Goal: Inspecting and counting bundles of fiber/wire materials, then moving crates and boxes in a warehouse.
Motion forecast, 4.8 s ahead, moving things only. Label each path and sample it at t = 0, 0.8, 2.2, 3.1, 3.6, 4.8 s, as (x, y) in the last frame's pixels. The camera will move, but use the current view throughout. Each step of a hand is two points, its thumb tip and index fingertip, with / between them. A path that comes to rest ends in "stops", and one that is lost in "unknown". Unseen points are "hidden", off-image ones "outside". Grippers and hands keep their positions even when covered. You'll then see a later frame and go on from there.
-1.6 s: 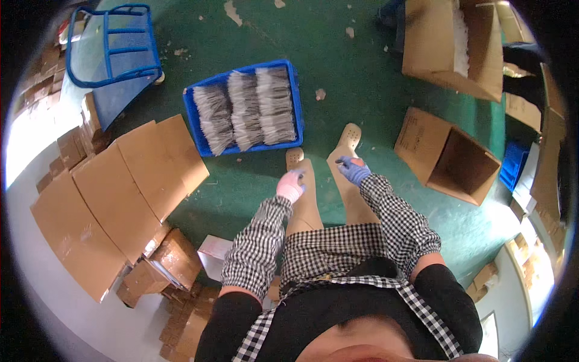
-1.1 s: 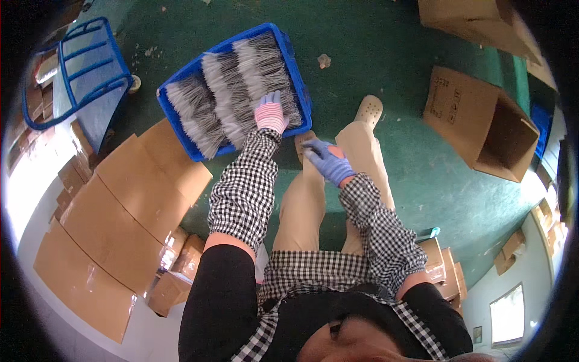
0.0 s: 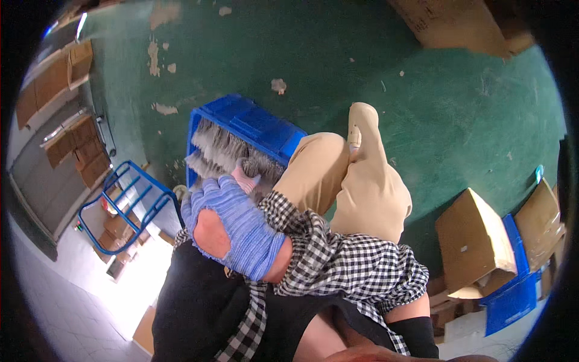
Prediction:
bundle of white-bristled wire brushes: hidden (244, 179) (199, 189) (171, 223) (127, 210) hidden
left hand: (289, 259)/(274, 245) (256, 188)/(254, 173) (189, 183)/(200, 163) (161, 213)/(169, 202) (100, 200)/(102, 199) (222, 247)/(233, 228)
right hand: (203, 225)/(205, 215) (249, 164)/(253, 152) (203, 183)/(209, 168) (187, 229)/(170, 227) (149, 247)/(142, 244) (212, 215)/(204, 190)

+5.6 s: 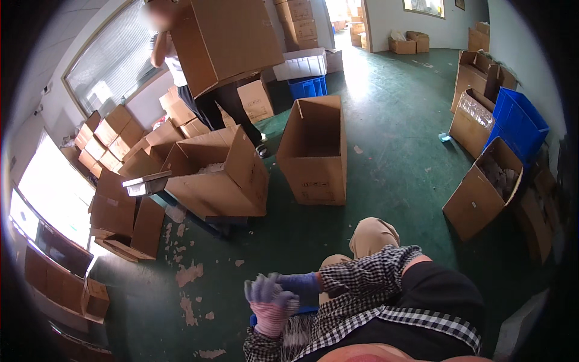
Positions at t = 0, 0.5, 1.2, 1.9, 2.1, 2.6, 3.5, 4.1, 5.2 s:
bundle of white-bristled wire brushes: (276, 294) (247, 260) (252, 254) (236, 258) (232, 260) (231, 265) (236, 266) (238, 266) (238, 258)
left hand: (290, 295)/(282, 288) (279, 282)/(265, 258) (276, 261)/(269, 251) (259, 260)/(257, 257) (254, 260)/(253, 258) (253, 264)/(248, 259) (257, 265)/(256, 263) (259, 265)/(259, 264) (258, 257)/(258, 255)
right hand: (275, 284)/(269, 298) (248, 274)/(237, 267) (265, 268)/(241, 217) (256, 243)/(246, 225) (252, 242)/(246, 226) (252, 237)/(245, 231) (254, 240)/(250, 239) (257, 243)/(251, 244) (252, 240)/(255, 233)

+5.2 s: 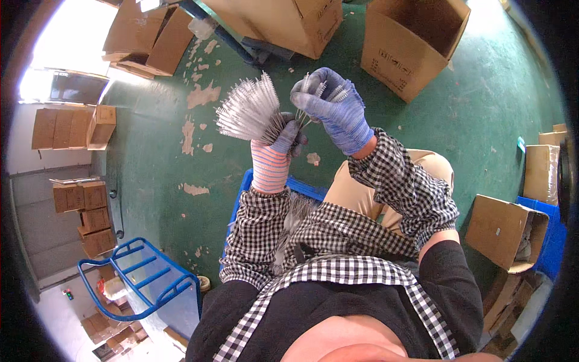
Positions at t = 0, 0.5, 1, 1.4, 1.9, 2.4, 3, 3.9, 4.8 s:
bundle of white-bristled wire brushes: (262, 115) (248, 133) (257, 132) (255, 129) (259, 124) (252, 131) (264, 132) stops
left hand: (293, 123)/(292, 119) (286, 134)/(284, 128) (288, 143)/(280, 126) (286, 134)/(287, 126) (291, 131)/(292, 127) (283, 132)/(284, 128) (295, 141)/(292, 127) (294, 144)/(287, 124) (297, 143)/(287, 122)
right hand: (297, 99)/(306, 91) (282, 125)/(277, 90) (282, 120)/(281, 104) (294, 103)/(292, 91) (295, 100)/(291, 73) (293, 101)/(290, 98) (283, 121)/(276, 100) (279, 123)/(276, 100) (281, 119)/(297, 107)

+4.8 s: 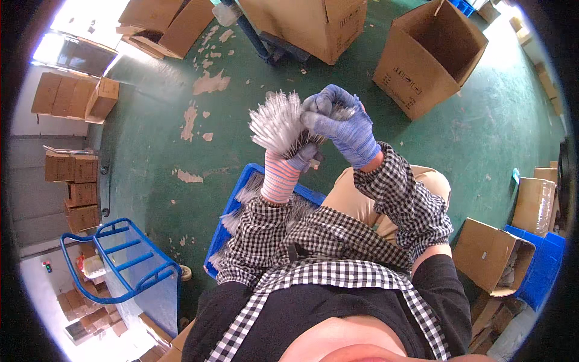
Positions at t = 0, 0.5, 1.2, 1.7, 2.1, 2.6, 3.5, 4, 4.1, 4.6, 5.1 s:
bundle of white-bristled wire brushes: (286, 127) (277, 124) (278, 131) (274, 131) (274, 131) (277, 130) (274, 131) (280, 133) (278, 132) (282, 135) (276, 135)
left hand: (315, 146)/(306, 124) (294, 135)/(297, 127) (303, 142)/(297, 125) (299, 139)/(295, 128) (298, 140)/(293, 130) (303, 142)/(302, 131) (303, 145)/(300, 140) (309, 147)/(303, 137) (308, 148)/(303, 138) (311, 151)/(304, 138) (298, 144)/(300, 134)
right hand: (307, 120)/(323, 112) (320, 124)/(323, 103) (304, 127)/(299, 97) (307, 121)/(313, 103) (303, 120)/(318, 111) (300, 121)/(298, 98) (305, 124)/(301, 103) (307, 119)/(306, 104) (308, 119)/(308, 104) (300, 126)/(297, 111) (309, 117)/(309, 106)

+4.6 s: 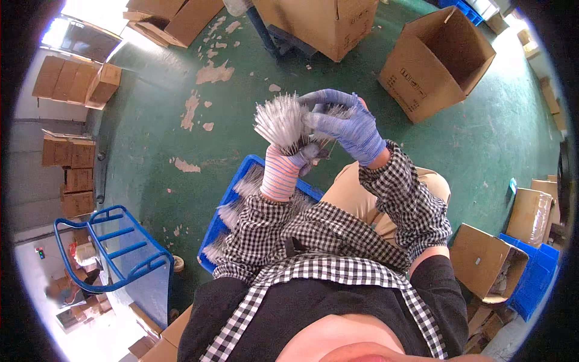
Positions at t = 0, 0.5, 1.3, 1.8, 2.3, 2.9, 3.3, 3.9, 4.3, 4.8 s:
left hand: (317, 146)/(310, 131) (305, 137)/(307, 127) (311, 140)/(314, 131) (307, 137)/(312, 131) (307, 135)/(306, 125) (305, 136)/(305, 124) (304, 139)/(300, 122) (304, 137)/(301, 126) (308, 139)/(305, 125) (309, 142)/(308, 131)
right hand: (309, 119)/(306, 104) (318, 110)/(319, 100) (314, 116)/(309, 97) (316, 112)/(323, 106) (320, 107)/(327, 100) (310, 114)/(307, 89) (312, 113)/(310, 98) (315, 113)/(310, 90) (319, 107)/(320, 99) (311, 114)/(311, 106)

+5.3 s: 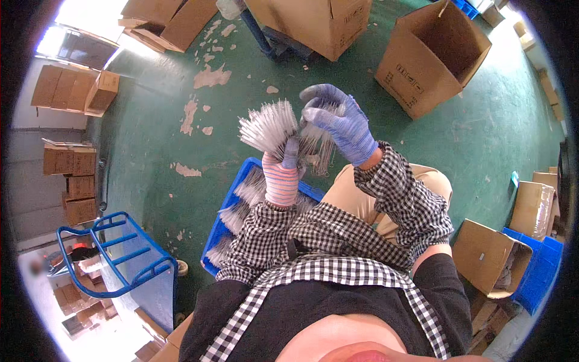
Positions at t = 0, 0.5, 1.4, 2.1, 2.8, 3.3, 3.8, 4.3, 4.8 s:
bundle of white-bristled wire brushes: (278, 131) (283, 133) (286, 133) (284, 126) (282, 127) (283, 127) (288, 131) (287, 124) (289, 123)
left hand: (294, 141)/(292, 132) (301, 142)/(297, 130) (304, 143)/(303, 137) (300, 139)/(298, 131) (301, 137)/(299, 131) (304, 140)/(304, 136) (311, 144)/(306, 135) (296, 138)/(298, 126) (300, 136)/(298, 124)

